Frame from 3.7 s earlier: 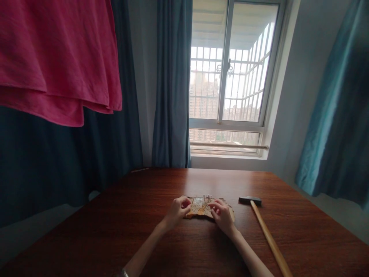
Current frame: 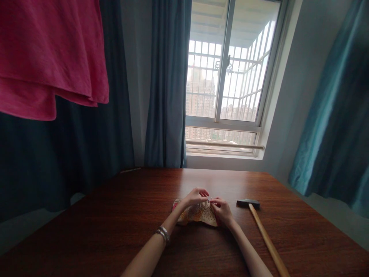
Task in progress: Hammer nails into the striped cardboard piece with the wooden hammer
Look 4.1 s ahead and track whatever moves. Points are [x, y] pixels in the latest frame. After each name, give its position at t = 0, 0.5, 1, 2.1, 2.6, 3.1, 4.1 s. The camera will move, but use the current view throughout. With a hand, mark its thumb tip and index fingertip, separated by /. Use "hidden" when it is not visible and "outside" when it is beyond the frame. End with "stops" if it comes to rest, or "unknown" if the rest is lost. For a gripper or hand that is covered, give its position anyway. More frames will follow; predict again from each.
wooden-handled hammer: [261, 229] [261, 229] [261, 229] [262, 229] [262, 227] [237, 220] [231, 216]
right hand: [211, 202]/[209, 203] [211, 202]/[209, 204] [211, 203]/[210, 204] [267, 250]/[271, 248] [273, 248]/[272, 248] [255, 247]/[247, 233] [243, 234]/[237, 222]

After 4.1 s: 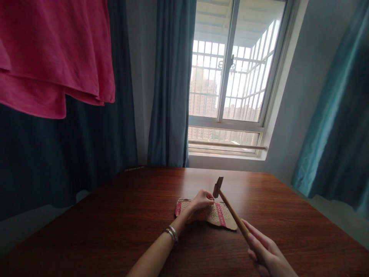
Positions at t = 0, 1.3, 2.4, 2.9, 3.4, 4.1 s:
right hand: [248, 233]/[241, 222] [244, 235]/[238, 222] [242, 236]/[236, 223] [243, 239]/[238, 224] [244, 234]/[238, 221] [245, 234]/[239, 221]

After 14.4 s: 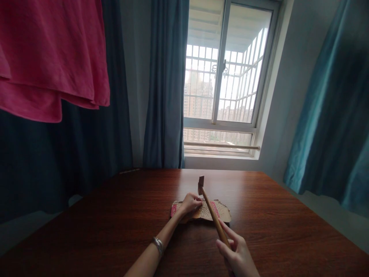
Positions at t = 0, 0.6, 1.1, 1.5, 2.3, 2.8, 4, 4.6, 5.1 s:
wooden-handled hammer: [212, 212] [216, 212] [226, 213] [221, 212] stops
right hand: [217, 237]/[218, 222] [222, 236]/[222, 221] [231, 235]/[232, 221] [226, 235]/[226, 221] [225, 237]/[225, 223] [223, 240]/[223, 225] [225, 236]/[226, 222] stops

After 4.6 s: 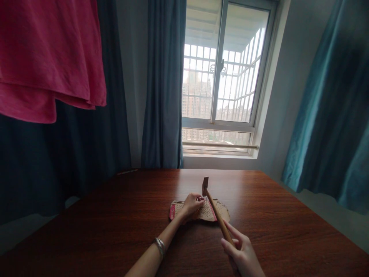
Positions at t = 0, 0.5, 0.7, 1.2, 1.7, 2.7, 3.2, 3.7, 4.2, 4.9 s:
wooden-handled hammer: [217, 213] [217, 213] [215, 214] [226, 212] [199, 215] [127, 235] [120, 240] [118, 241] [121, 229] [121, 229]
left hand: [203, 201]/[203, 202] [203, 201]/[202, 203] [202, 201]/[203, 203] [195, 196]/[200, 188] [181, 203]/[185, 203] [138, 223]/[131, 228] [130, 222]/[120, 232] [128, 225]/[120, 229] [185, 222]/[185, 208] [193, 211]/[194, 199]
right hand: [222, 237]/[223, 222] [222, 236]/[222, 221] [221, 236]/[222, 222] [232, 237]/[232, 221] [201, 254]/[204, 226] outside/[124, 256] outside/[112, 257] outside [223, 209]/[220, 206] [210, 203]/[210, 201]

